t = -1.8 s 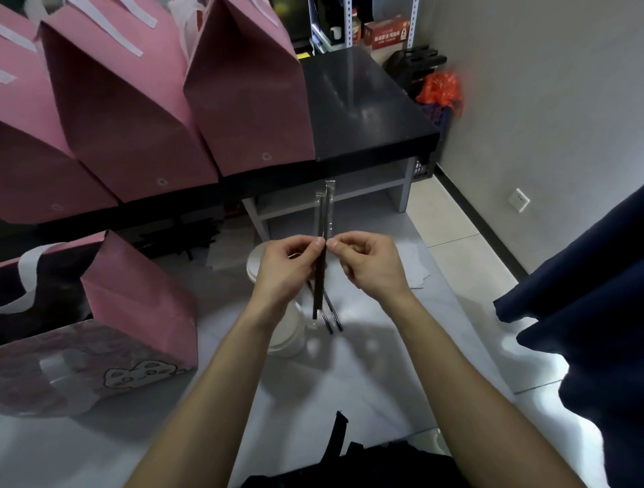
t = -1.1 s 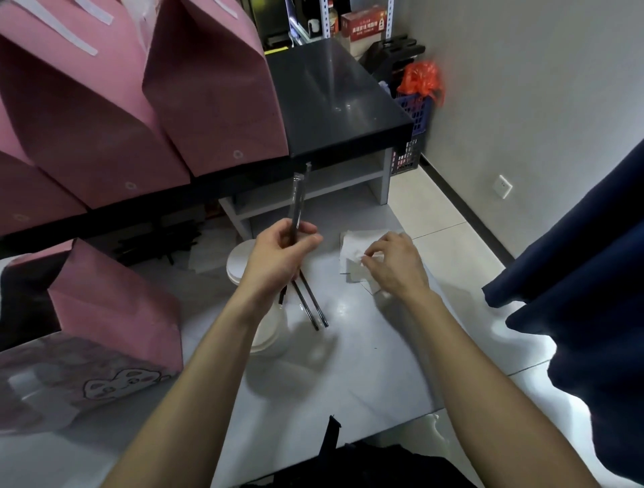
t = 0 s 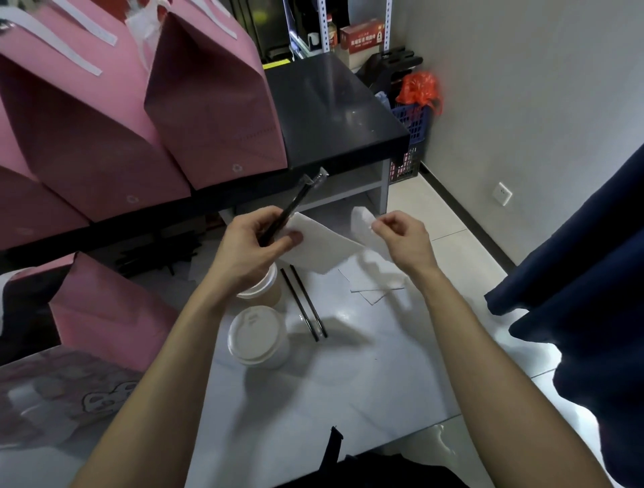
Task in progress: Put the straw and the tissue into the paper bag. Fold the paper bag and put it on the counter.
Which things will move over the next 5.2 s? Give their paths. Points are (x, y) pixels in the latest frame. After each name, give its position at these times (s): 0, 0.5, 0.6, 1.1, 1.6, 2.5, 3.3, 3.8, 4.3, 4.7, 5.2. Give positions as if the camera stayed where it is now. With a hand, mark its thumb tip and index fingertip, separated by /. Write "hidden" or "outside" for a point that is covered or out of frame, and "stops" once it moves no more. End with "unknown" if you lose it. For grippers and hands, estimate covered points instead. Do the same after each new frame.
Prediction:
wrapped black straws: (285, 216) (306, 203) (305, 194) (293, 211) (164, 200) outside hidden hidden hidden hidden hidden
white tissue: (320, 244) (337, 241) (353, 231) (314, 217) (176, 237) outside hidden hidden hidden hidden hidden
pink cat-print bag with white handles: (80, 347) (80, 347) (80, 347) (80, 347) (80, 347) (171, 330) (164, 323) (168, 318) (171, 320) (175, 317) (175, 310)
left hand: (298, 237)/(294, 233) (320, 210)/(312, 206) (305, 203)/(310, 217) (293, 200)/(305, 209) (147, 214)/(153, 207) outside outside outside outside outside outside
right hand: (375, 224)/(374, 227) (360, 235)/(356, 234) (369, 226)/(367, 225) (317, 219)/(311, 230) (209, 216)/(208, 216) (20, 315)/(17, 316) outside (64, 362)/(100, 244) (63, 344)/(89, 272) (79, 339)/(84, 261) (99, 381)/(97, 317)

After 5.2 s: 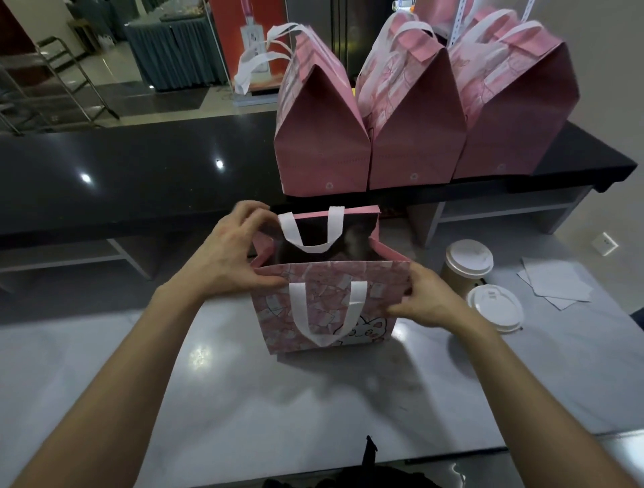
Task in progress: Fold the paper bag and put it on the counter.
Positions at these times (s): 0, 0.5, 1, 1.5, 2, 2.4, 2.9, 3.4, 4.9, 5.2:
pink cat-print bag with white handles: (328, 285) (321, 292) (315, 289) stops
left hand: (287, 282)/(277, 224) (270, 313)/(274, 288) (289, 254)/(288, 248) (277, 277)/(285, 216) (257, 268)/(252, 233) (251, 262)/(250, 254) (260, 266)/(265, 241) (351, 244)/(351, 223) (348, 252)/(356, 229) (360, 258)/(359, 220)
right hand: (374, 316)/(369, 266) (378, 310)/(373, 302) (372, 282)/(366, 260) (365, 266)/(371, 254) (366, 259)/(367, 239) (370, 261)/(373, 242) (359, 258)/(374, 225) (360, 270)/(361, 264) (355, 253)/(361, 274) (354, 256)/(358, 249)

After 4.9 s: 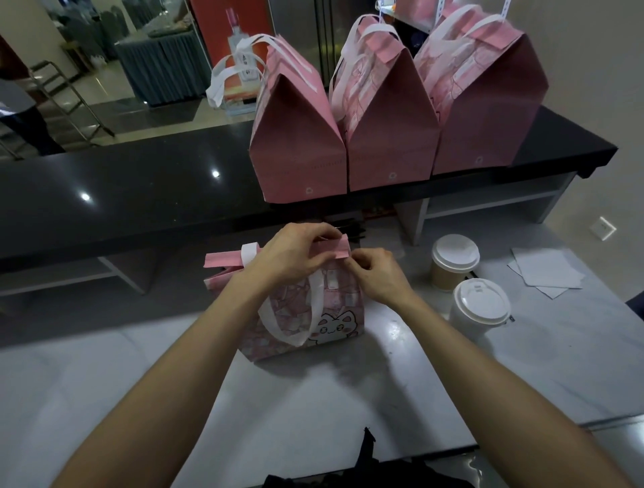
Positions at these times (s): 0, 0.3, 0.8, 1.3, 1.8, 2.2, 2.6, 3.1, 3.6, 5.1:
pink cat-print bag with white handles: (297, 300) (297, 296) (287, 290) (283, 285) stops
left hand: (332, 255)/(338, 231) (343, 260)/(341, 222) (243, 347)/(228, 293) (237, 314)/(228, 270) (236, 290)/(241, 251) (230, 270)/(222, 256) (228, 266)/(221, 251) (222, 255)/(226, 249) (233, 250)/(244, 230) (218, 261)/(218, 255)
right hand: (340, 255)/(348, 275) (339, 258)/(343, 251) (351, 311)/(354, 287) (345, 284)/(350, 271) (340, 275)/(344, 257) (335, 262)/(346, 241) (334, 256)/(331, 222) (334, 247)/(331, 230) (333, 245)/(329, 228) (342, 246)/(328, 231)

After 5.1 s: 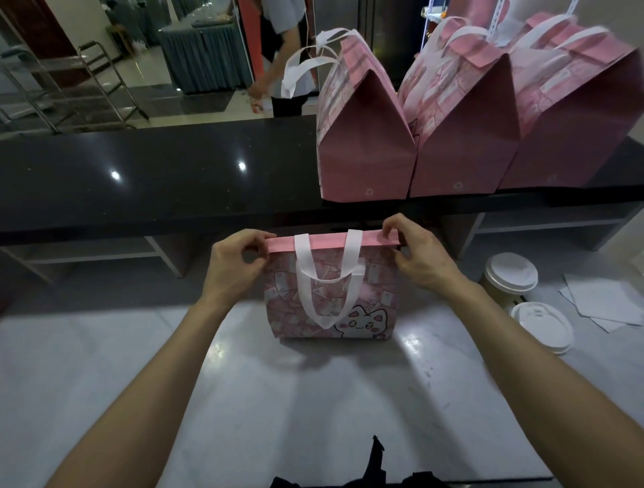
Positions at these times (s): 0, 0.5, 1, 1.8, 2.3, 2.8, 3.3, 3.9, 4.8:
pink cat-print bag with white handles: (331, 286) (330, 291) (338, 298) (341, 304) (344, 299) (346, 314) (321, 324) (268, 347) (234, 227)
left hand: (267, 254)/(270, 248) (277, 256)/(284, 246) (268, 268)/(278, 259) (328, 264)/(327, 264) (291, 269)/(302, 252) (288, 268)/(290, 266) (252, 268)/(270, 248) (220, 393)/(228, 317) (202, 324)/(158, 221)
right hand: (394, 253)/(384, 236) (376, 253)/(376, 239) (394, 256)/(390, 252) (358, 262)/(368, 267) (391, 262)/(393, 247) (398, 269)/(407, 276) (380, 287)/(384, 293) (277, 434)/(329, 321) (244, 334)/(265, 222)

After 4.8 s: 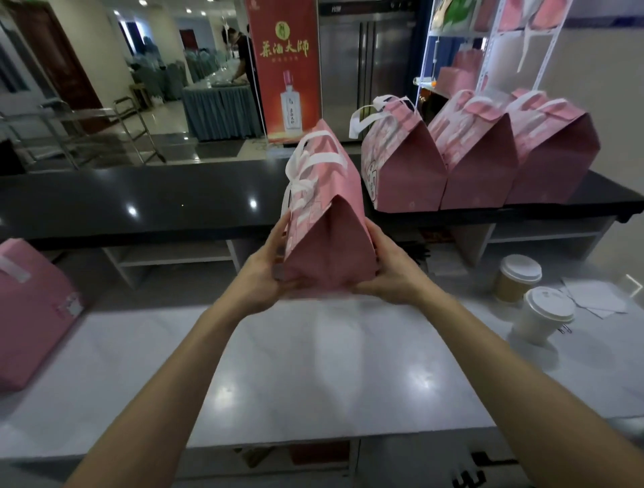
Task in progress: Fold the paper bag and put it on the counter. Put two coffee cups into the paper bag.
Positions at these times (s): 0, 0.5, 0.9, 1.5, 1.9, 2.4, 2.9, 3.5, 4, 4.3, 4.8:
pink cat-print bag with white handles: (327, 221) (318, 184) (327, 170) (331, 164) stops
pink cat-print bag with white handles: (32, 312) (32, 312) (32, 312) (32, 312) (32, 312) (32, 312) (41, 325) (120, 327) (233, 358) (313, 365) (408, 333)
left hand: (314, 283)/(290, 210) (322, 228)/(293, 173) (328, 207)/(303, 160) (316, 213)/(294, 166) (199, 289)/(195, 273) outside outside outside (119, 298)/(131, 287) (240, 290)/(248, 288) (376, 259)/(380, 258)
right hand: (345, 290)/(356, 214) (332, 223)/(345, 179) (364, 285)/(371, 262) (357, 287)/(361, 266) (269, 292)/(270, 271) (57, 318)/(76, 294) outside (18, 278)/(20, 272) (159, 309)/(154, 293) (306, 321)/(335, 302) (529, 322)/(526, 318)

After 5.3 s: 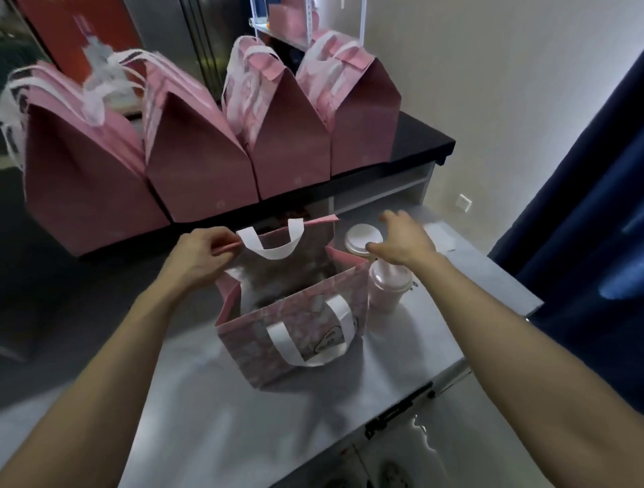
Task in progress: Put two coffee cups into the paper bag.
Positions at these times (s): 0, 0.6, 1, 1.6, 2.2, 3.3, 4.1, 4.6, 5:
brown coffee cup with white lid: (362, 242) (368, 175) (303, 253) (280, 320) (269, 299) stops
white coffee cup with white lid: (388, 284) (388, 284) (388, 284) (388, 284) (388, 284) (307, 237) (309, 289) stops
left hand: (236, 250)/(243, 247) (274, 298)/(251, 275) (294, 326)/(237, 248) (294, 345)/(245, 251) (268, 271)/(253, 246) (287, 317)/(256, 238) (292, 319)/(252, 240) stops
right hand: (366, 246)/(382, 219) (354, 168)/(377, 142) (310, 252)/(290, 214) (297, 333)/(258, 302) (299, 216)/(289, 224) (296, 239)/(289, 199) (324, 294)/(300, 266) (317, 287)/(303, 266) (318, 283)/(301, 268)

